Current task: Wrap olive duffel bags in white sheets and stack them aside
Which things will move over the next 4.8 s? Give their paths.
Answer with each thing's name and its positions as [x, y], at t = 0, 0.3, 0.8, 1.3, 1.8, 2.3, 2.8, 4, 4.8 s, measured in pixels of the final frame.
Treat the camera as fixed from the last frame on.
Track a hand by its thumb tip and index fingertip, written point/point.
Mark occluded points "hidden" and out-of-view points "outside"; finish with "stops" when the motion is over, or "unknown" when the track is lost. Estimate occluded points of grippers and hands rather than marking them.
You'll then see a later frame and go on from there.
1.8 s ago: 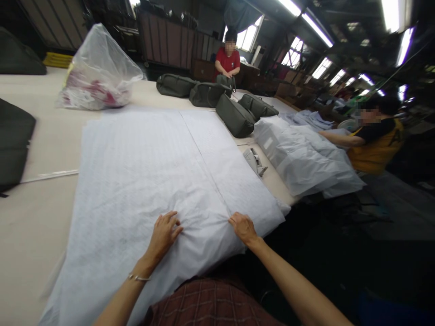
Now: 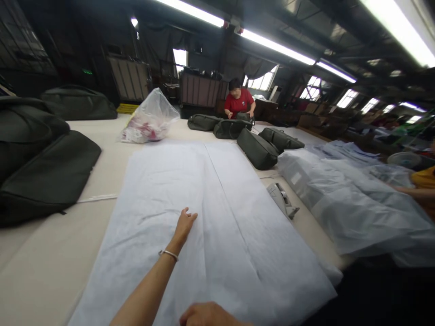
white wrapping sheet: [167, 231] [174, 213] [179, 191] [184, 180] [182, 183] [184, 178] stops
left hand: [196, 213]/[188, 208] [198, 196]/[192, 192] [204, 175]/[200, 181] [199, 177]/[197, 179] [198, 177]/[191, 175] [194, 180]/[198, 177] [205, 173]/[206, 172] [201, 174]/[201, 174] [206, 176]/[203, 169]

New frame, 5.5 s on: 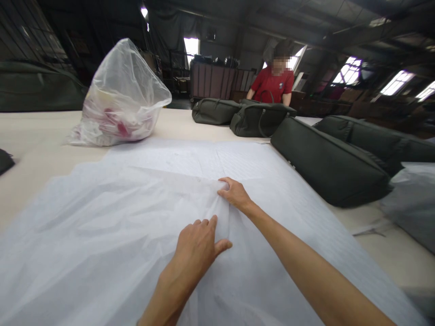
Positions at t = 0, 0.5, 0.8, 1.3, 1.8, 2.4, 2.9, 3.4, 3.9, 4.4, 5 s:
white wrapping sheet: [163, 240] [160, 243] [160, 242] [165, 240] [165, 240] [163, 242] [163, 243] [162, 244] [163, 244] [170, 243] [158, 268]
left hand: [224, 238]/[214, 221] [219, 243]/[215, 218] [218, 238]/[210, 211] [220, 230]/[207, 210] [201, 228]/[208, 214] [206, 244]/[202, 210] [203, 221]/[197, 204] [199, 217]/[192, 199] [200, 217]/[191, 199] [209, 233]/[212, 230] [186, 289]/[202, 267]
right hand: [220, 192]/[218, 181] [211, 186]/[210, 176] [220, 186]/[222, 174] [221, 200]/[223, 189] [210, 210]/[205, 199] [213, 206]/[212, 206] [210, 207]/[210, 193] [210, 202]/[210, 191] [209, 201]/[211, 189] [213, 188]/[210, 191] [212, 193]/[210, 189]

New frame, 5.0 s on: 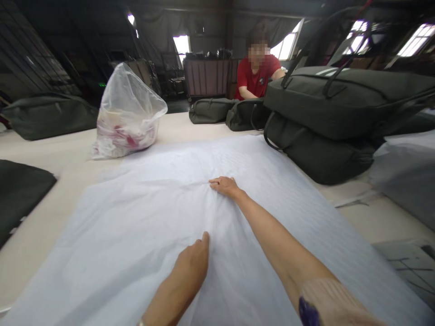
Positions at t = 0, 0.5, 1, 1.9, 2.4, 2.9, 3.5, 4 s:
white wrapping sheet: [173, 243] [178, 239] [190, 237] [210, 225] [211, 230] [194, 248] [182, 243] [182, 242]
piece of clear tape: hidden hidden hidden hidden outside [311, 222] [208, 185] [213, 186]
left hand: [194, 253]/[206, 240] [228, 227]/[225, 209] [227, 223]/[220, 201] [221, 231]/[227, 221] [219, 220]/[229, 219] [228, 223]/[220, 202] [232, 226]/[221, 202] [233, 226]/[221, 201]
right hand: [211, 185]/[209, 183] [212, 186]/[209, 182] [244, 190]/[239, 182] outside outside outside [207, 184]/[212, 187] [211, 190]/[219, 182]

